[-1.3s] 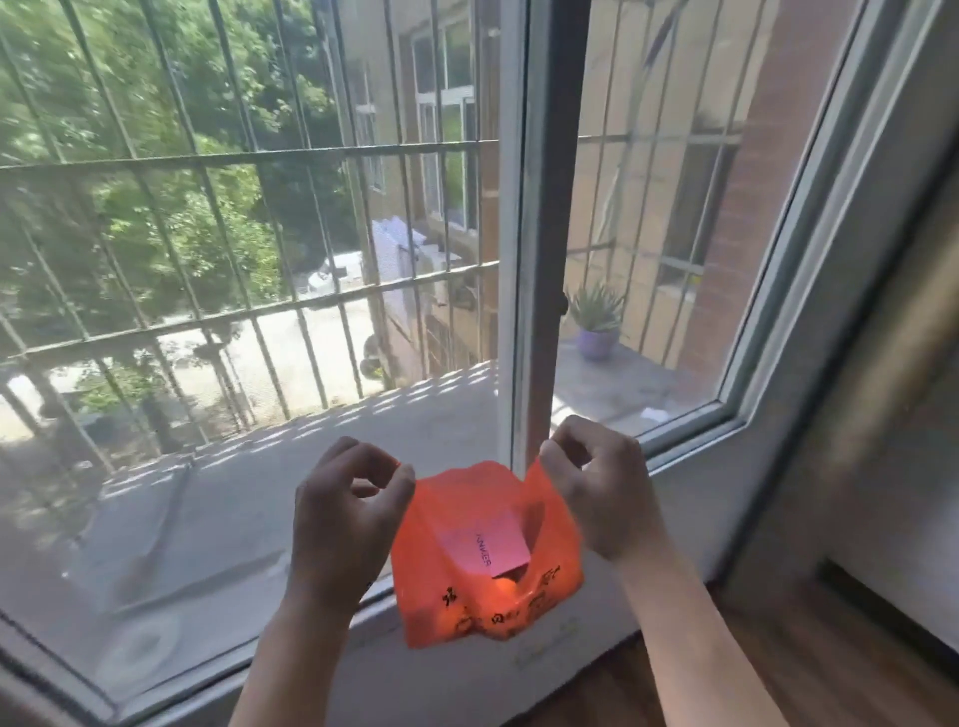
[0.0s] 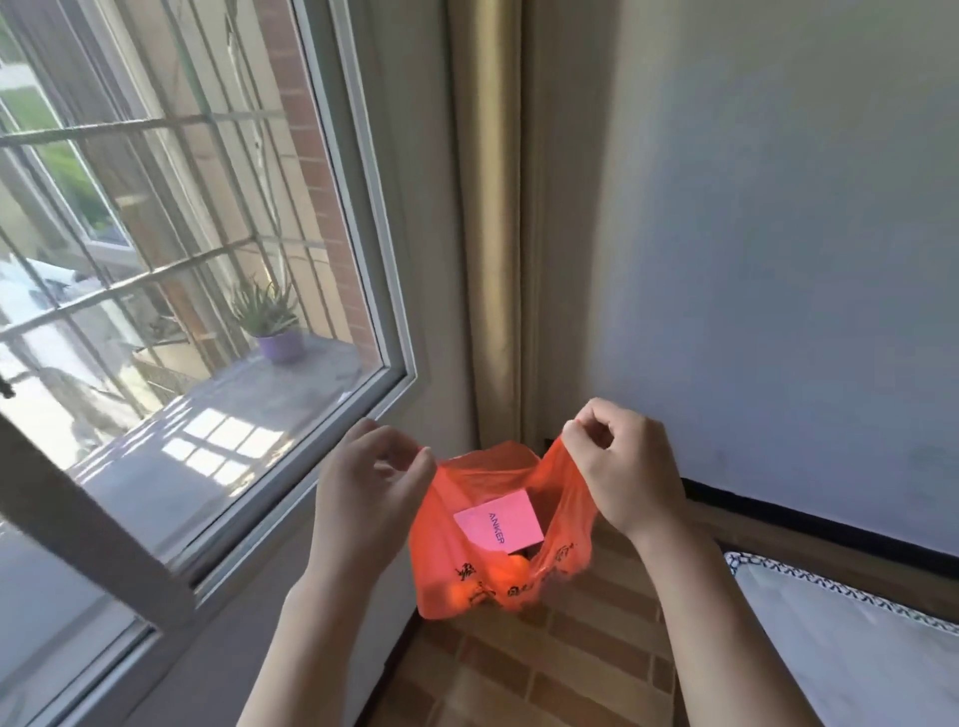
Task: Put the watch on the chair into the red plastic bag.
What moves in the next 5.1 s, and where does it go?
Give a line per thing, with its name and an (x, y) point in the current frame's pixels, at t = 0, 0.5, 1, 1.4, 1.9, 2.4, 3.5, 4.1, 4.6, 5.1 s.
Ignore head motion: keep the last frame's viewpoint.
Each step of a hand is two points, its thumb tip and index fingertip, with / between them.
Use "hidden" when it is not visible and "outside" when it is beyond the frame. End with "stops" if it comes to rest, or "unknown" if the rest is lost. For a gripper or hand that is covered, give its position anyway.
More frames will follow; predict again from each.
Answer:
red plastic bag with items inside: (499, 537) (609, 505) (594, 371) (615, 336) (665, 317) (668, 287) (633, 370) (630, 415) (623, 422) (620, 429)
left hand: (424, 456)/(425, 471) (546, 403)/(543, 404) (572, 330)/(564, 332) (587, 309)/(581, 309) (638, 277)/(633, 281) (642, 279)/(634, 284) (611, 372)/(607, 370) (609, 410)/(605, 412) (603, 415)/(600, 413) (611, 419)/(613, 423)
right hand: (573, 424)/(587, 454) (660, 393)/(665, 406) (665, 338)/(672, 345) (673, 306)/(676, 311) (703, 279)/(705, 282) (701, 271)/(702, 283) (656, 369)/(656, 374) (651, 416)/(652, 422) (644, 424)/(645, 430) (635, 428)/(630, 429)

